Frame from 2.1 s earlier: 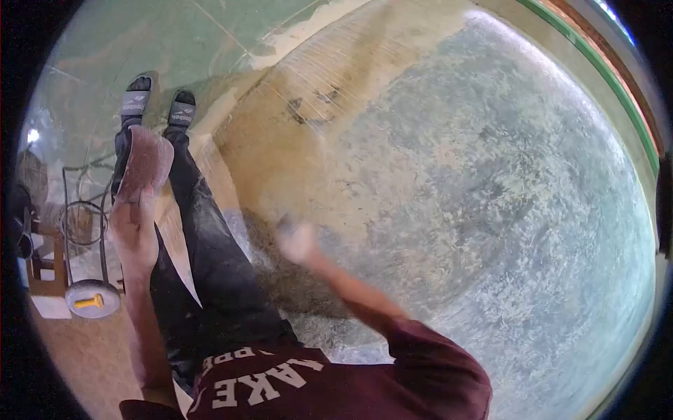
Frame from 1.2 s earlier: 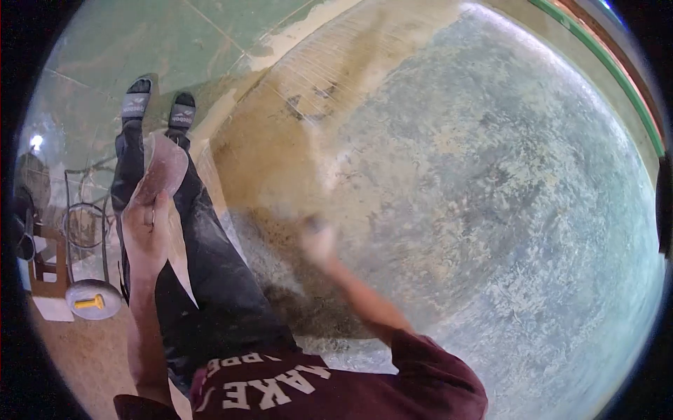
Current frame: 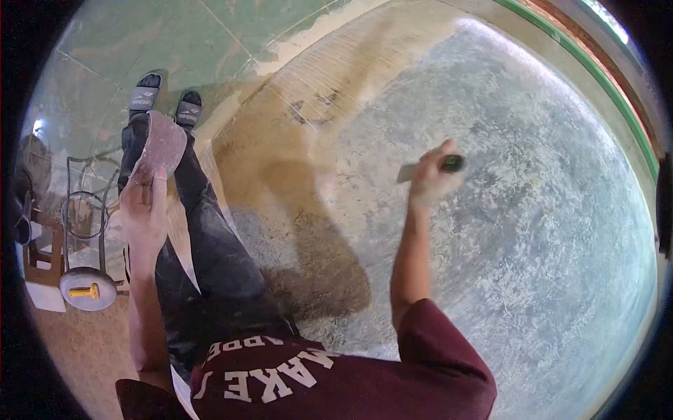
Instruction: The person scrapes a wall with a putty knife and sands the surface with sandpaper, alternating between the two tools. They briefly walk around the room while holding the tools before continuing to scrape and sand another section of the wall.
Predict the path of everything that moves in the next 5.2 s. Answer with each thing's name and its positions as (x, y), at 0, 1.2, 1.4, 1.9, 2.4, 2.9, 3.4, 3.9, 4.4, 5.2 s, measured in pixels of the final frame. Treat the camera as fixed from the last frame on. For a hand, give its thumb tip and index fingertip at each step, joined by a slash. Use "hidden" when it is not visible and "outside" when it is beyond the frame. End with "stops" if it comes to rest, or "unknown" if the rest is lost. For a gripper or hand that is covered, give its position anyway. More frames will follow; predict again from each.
putty knife with black and green handle: (427, 169) (439, 172) (366, 176) (416, 171) (390, 170) (379, 163) (376, 163) (378, 165) (377, 162) (433, 166)
reddish-brown sandpaper sheet: (159, 150) (138, 158) (146, 160) (135, 164) (135, 172) (126, 170) (129, 167) (129, 170) (136, 169) (130, 175)
left hand: (158, 173)/(158, 158) (138, 185)/(136, 181) (143, 185)/(142, 181) (137, 202)/(132, 192) (134, 200)/(134, 191) (123, 198)/(124, 189) (128, 193)/(124, 187) (126, 194)/(129, 192) (134, 195)/(134, 190) (131, 196)/(129, 201)
right hand: (380, 162)/(378, 164) (465, 143)/(449, 160) (358, 155)/(358, 170) (411, 146)/(403, 158) (390, 143)/(389, 156) (376, 133)/(375, 148) (366, 140)/(372, 150) (369, 140)/(373, 151) (369, 137)/(370, 146) (441, 132)/(436, 154)

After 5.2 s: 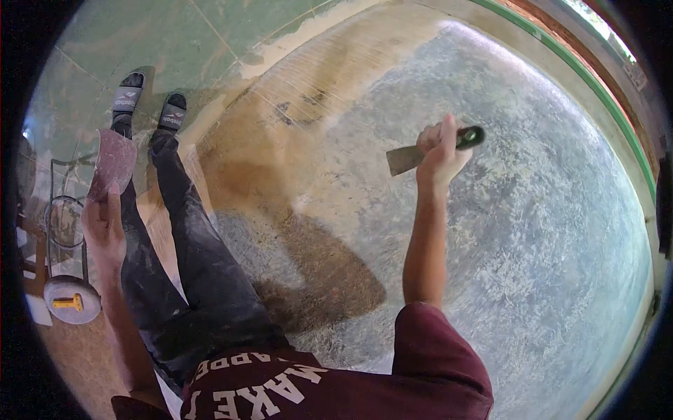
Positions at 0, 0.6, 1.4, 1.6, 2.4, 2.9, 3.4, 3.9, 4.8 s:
putty knife with black and green handle: (431, 151) (485, 133) (305, 201) (305, 207) (358, 268) (270, 299) (381, 174) (408, 83) (365, 172)
reddish-brown sandpaper sheet: (114, 165) (109, 163) (125, 146) (103, 160) hidden hidden (636, 178) hidden (553, 181)
left hand: (113, 187)/(111, 194) (110, 188)/(108, 178) (120, 183)/(117, 173) (98, 191)/(101, 187) unknown
right hand: (437, 118)/(433, 139) (544, 113)/(525, 141) (295, 189)/(299, 181) (286, 200)/(288, 194) (360, 251)/(347, 256) (266, 293)/(263, 296) (399, 159)/(386, 164) (408, 95)/(394, 93) (380, 170)/(353, 167)

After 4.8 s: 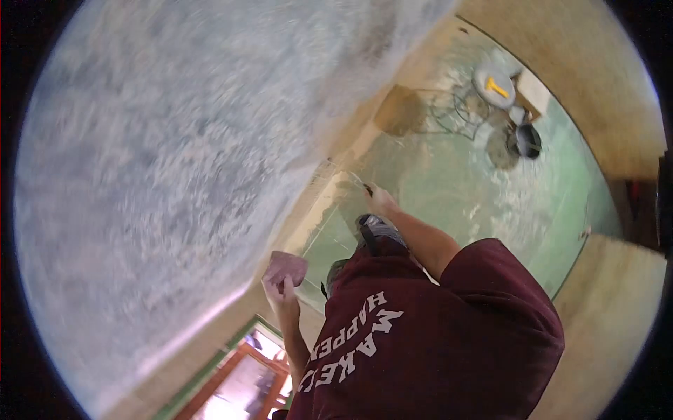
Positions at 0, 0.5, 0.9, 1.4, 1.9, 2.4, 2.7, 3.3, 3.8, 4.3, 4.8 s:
putty knife with black and green handle: (364, 185) (331, 166) (325, 167) (314, 164) (310, 162) (313, 158) (313, 160) (309, 164) (313, 160) (317, 157) (319, 149)
reddish-brown sandpaper sheet: (286, 270) (314, 203) (332, 185) (327, 182) (324, 178) (328, 175) (324, 177) (322, 180) (322, 179) (326, 174) (328, 167)
left hand: (287, 277)/(276, 267) (313, 195)/(316, 196) (319, 167)/(329, 179) (316, 169)/(322, 176) (310, 163)/(313, 169) (314, 161)/(317, 166) (310, 161)/(313, 167) (308, 163)/(311, 168) (306, 163)/(311, 168) (314, 163)/(314, 165) (316, 150)/(316, 156)
right hand: (364, 191)/(366, 184) (330, 174)/(333, 161) (325, 175)/(328, 166) (316, 175)/(320, 163) (315, 170)/(317, 164) (320, 167)/(321, 158) (319, 167)/(318, 162) (313, 172)/(313, 165) (321, 166)/(322, 158) (324, 163)/(325, 156) (327, 155)/(326, 150)

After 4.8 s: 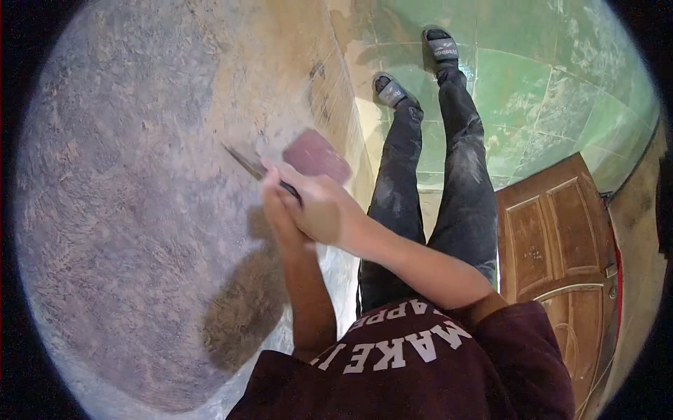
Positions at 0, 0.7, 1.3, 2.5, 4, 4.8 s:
putty knife with black and green handle: (263, 175) (268, 192) (263, 178) (267, 171) (261, 196) (260, 201)
reddish-brown sandpaper sheet: (316, 159) (317, 168) (312, 157) (314, 148) (307, 179) (306, 179)
left hand: (263, 175)/(278, 166) (268, 187)/(281, 189) (259, 181)/(280, 172) (272, 162)/(292, 164) (258, 188)/(278, 178) (258, 187)/(267, 170)
right hand: (284, 191)/(273, 165) (288, 209)/(279, 188) (279, 198)/(268, 174) (284, 187)/(273, 169) (278, 212)/(269, 194) (277, 215)/(264, 191)

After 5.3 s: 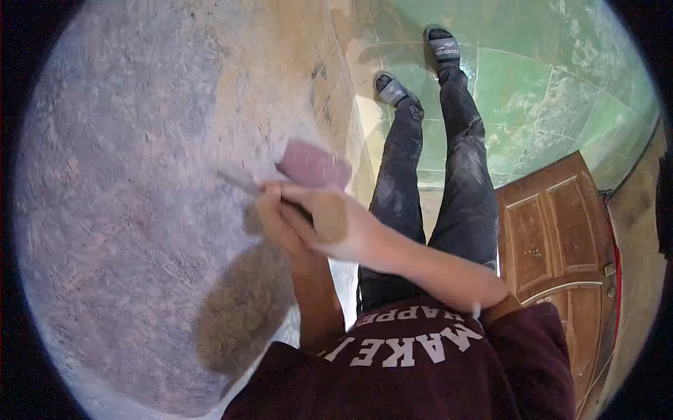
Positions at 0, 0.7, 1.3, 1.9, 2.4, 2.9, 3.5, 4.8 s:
putty knife with black and green handle: (263, 191) (265, 209) (326, 193) (288, 148) (280, 138) (278, 142) (277, 134) (278, 187)
reddish-brown sandpaper sheet: (313, 167) (311, 184) (347, 189) (358, 183) (367, 179) (361, 178) (353, 163) (354, 169)
left hand: (257, 189)/(260, 169) (268, 201)/(278, 183) (298, 209)/(330, 187) (315, 201)/(345, 183) (316, 202)/(341, 184) (310, 193)/(332, 173) (326, 151)/(344, 135) (329, 194)/(342, 179)
right hand: (273, 209)/(260, 188) (286, 226)/(274, 200) (330, 205)/(325, 183) (294, 159)/(289, 134) (285, 162)/(283, 138) (286, 161)/(284, 143) (280, 152)/(281, 130) (294, 202)/(290, 169)

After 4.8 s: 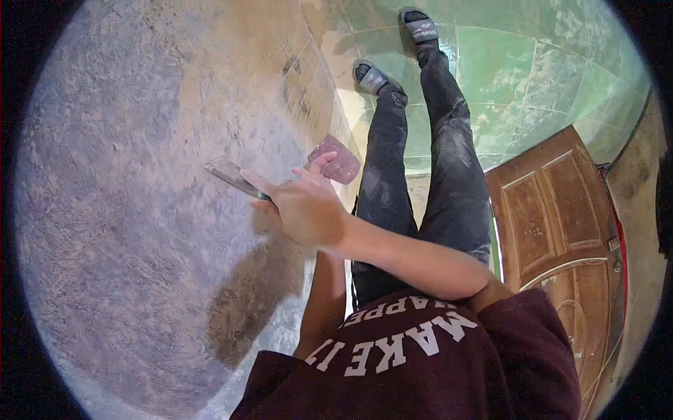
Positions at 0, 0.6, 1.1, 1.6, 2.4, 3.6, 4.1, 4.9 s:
putty knife with black and green handle: (247, 186) (246, 168) (239, 113) (251, 163) (250, 178) (559, 326) (442, 417) (536, 411)
reddish-brown sandpaper sheet: (333, 161) (333, 161) (334, 160) (335, 160) (337, 158) (333, 319) (435, 361) (599, 384)
left hand: (309, 188)/(322, 172) (299, 164)/(311, 151) (290, 148)/(309, 134) (286, 175)/(315, 159) (305, 163)/(337, 152) (303, 328)/(314, 311) (401, 381)/(424, 360) outside/(587, 397)
right hand: (265, 199)/(257, 165) (255, 182)/(253, 155) (241, 125)/(244, 99) (257, 181)/(259, 157) (262, 189)/(262, 162) (556, 339)/(549, 313) outside/(467, 391) unknown

